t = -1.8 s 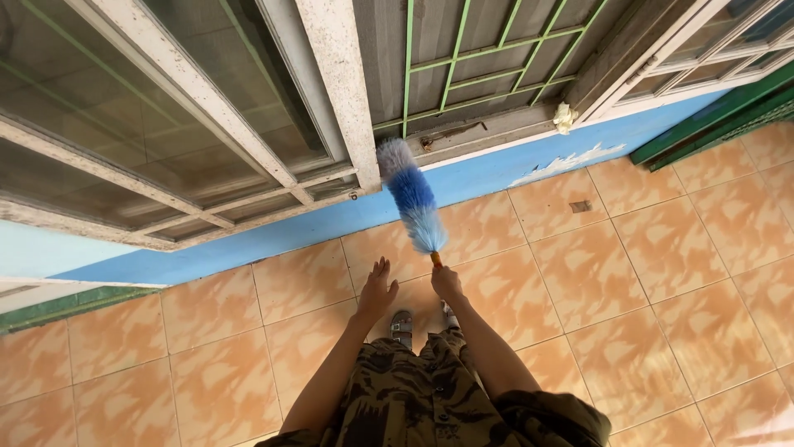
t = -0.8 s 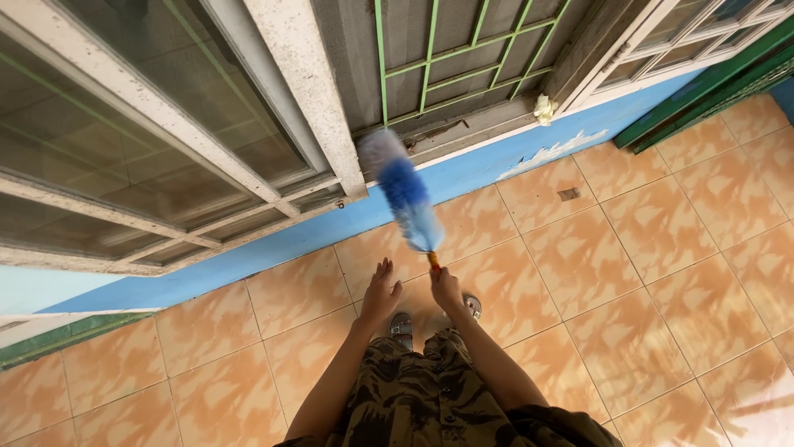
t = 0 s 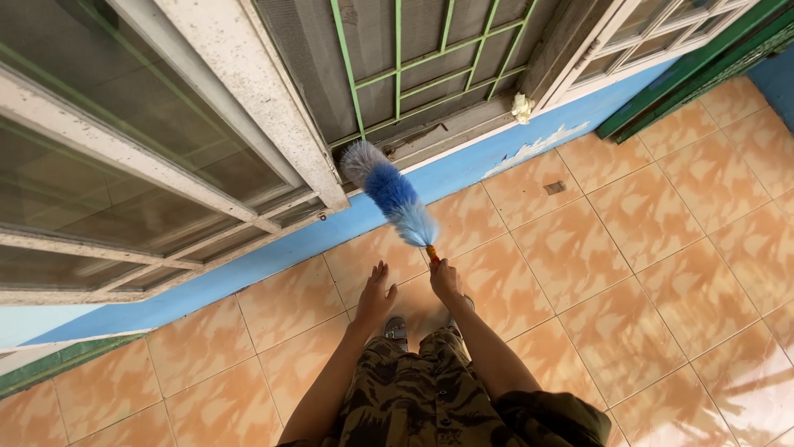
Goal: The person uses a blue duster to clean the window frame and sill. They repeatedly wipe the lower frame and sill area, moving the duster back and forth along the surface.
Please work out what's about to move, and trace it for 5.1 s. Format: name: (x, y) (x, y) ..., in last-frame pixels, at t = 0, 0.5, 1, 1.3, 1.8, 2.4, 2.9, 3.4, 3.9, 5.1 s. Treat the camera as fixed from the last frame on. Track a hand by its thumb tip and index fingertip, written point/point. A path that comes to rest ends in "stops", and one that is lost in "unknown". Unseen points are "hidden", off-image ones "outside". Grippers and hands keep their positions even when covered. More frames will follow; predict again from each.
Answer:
blue fluffy duster with orange handle: (396, 199) (427, 184) (469, 189) (429, 183) (466, 181) (488, 181) (491, 173) (485, 162) (498, 159) (497, 161)
left hand: (397, 287)/(388, 265) (407, 286)/(400, 264) (421, 284)/(413, 263) (429, 279)/(420, 258) (441, 271)/(430, 251) (458, 267)/(445, 247) (459, 266)/(447, 248) (467, 248)/(457, 229) (464, 242)/(456, 222) (484, 246)/(471, 229)
right hand: (431, 263)/(440, 269) (449, 257)/(455, 264) (471, 258)/(476, 268) (465, 246)/(472, 252) (487, 251)/(492, 257) (501, 252)/(504, 260) (503, 242)/(507, 249) (497, 231)/(503, 240) (507, 232)/(510, 242) (522, 228)/(524, 236)

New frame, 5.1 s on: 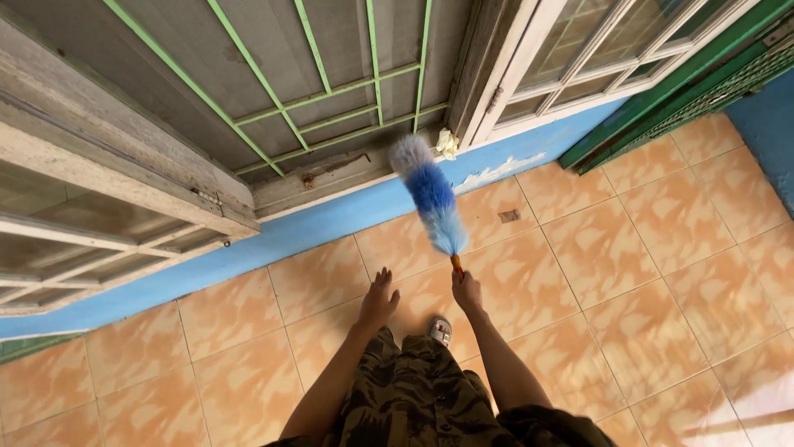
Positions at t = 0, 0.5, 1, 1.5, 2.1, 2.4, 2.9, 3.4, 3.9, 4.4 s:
blue fluffy duster with orange handle: (433, 199) (427, 209) (438, 209) (444, 192) (438, 199) (428, 210) (408, 229) (378, 237) (410, 206) (403, 208)
left hand: (398, 293)/(391, 272) (419, 308)/(407, 289) (432, 309)/(417, 290) (436, 303)/(421, 285) (428, 295)/(413, 276) (423, 298)/(411, 278) (410, 302)/(398, 283) (389, 312)/(377, 292) (369, 315)/(359, 294) (359, 316)/(349, 295)
right hand: (452, 272)/(457, 278) (461, 275)/(468, 280) (470, 272)/(477, 276) (473, 254)/(480, 258) (468, 261)/(473, 266) (467, 269)/(473, 273) (457, 281)/(463, 284) (424, 289)/(431, 293) (426, 269)/(430, 279) (418, 279)/(426, 285)

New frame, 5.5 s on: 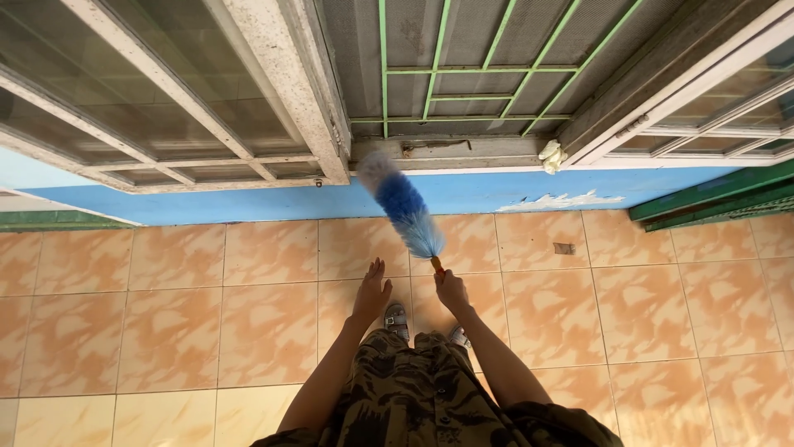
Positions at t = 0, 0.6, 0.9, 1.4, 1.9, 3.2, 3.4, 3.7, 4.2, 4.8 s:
blue fluffy duster with orange handle: (404, 207) (395, 186) (391, 182) (392, 179) (411, 182) (418, 227) (465, 196) (438, 206) (465, 211) (481, 208)
left hand: (390, 281)/(384, 260) (379, 281)/(373, 260) (380, 284)/(373, 263) (382, 282)/(375, 261) (383, 280)/(375, 260) (421, 284)/(412, 264) (425, 283)/(417, 264) (437, 287)/(429, 268) (457, 283)/(448, 264) (469, 287)/(462, 266)
right hand: (432, 273)/(440, 279) (425, 254)/(435, 258) (421, 250)/(430, 252) (425, 244)/(434, 247) (438, 254)/(447, 258) (462, 277)/(469, 280) (474, 272)/(480, 278) (466, 274)/(473, 278) (484, 280)/(490, 284) (494, 275)/(498, 281)

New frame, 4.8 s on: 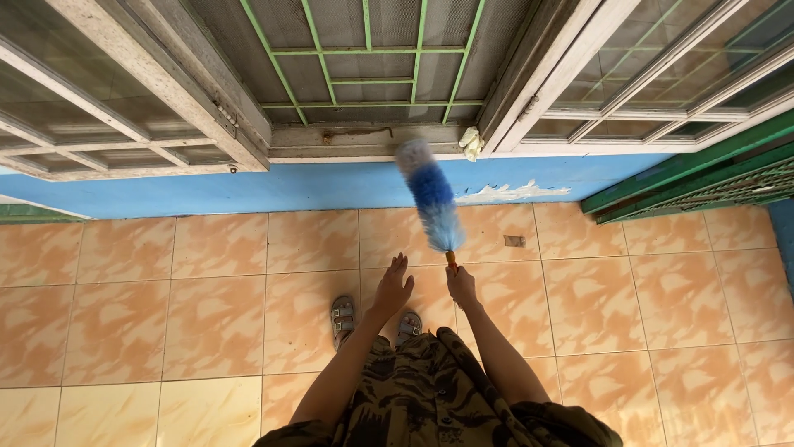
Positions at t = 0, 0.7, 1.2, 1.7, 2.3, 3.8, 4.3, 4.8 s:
blue fluffy duster with orange handle: (433, 199) (451, 188) (430, 179) (377, 195) (354, 195) (344, 197) (331, 196) (332, 177)
left hand: (412, 276)/(407, 256) (405, 272)/(399, 253) (401, 273)/(395, 253) (385, 269)/(379, 250) (352, 272)/(348, 253) (326, 270)/(323, 250) (318, 268)/(314, 249) (317, 271)/(312, 252)
right hand: (444, 266)/(450, 273) (456, 260)/(462, 267) (446, 251)/(452, 259) (411, 254)/(417, 263) (384, 255)/(391, 263) (370, 262)/(383, 266) (361, 260)/(373, 265) (357, 245)/(370, 249)

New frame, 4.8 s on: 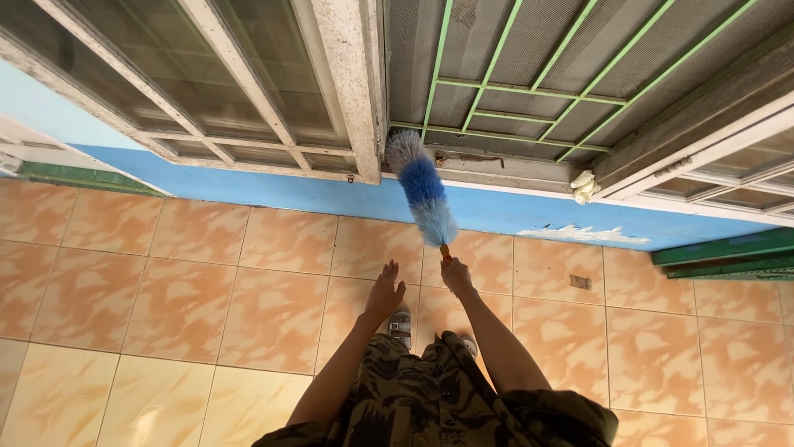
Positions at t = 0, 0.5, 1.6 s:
blue fluffy duster with orange handle: (423, 191) (427, 185) (433, 209)
right hand: (439, 261)/(448, 267) (441, 257)/(450, 263) (455, 279)/(459, 290)

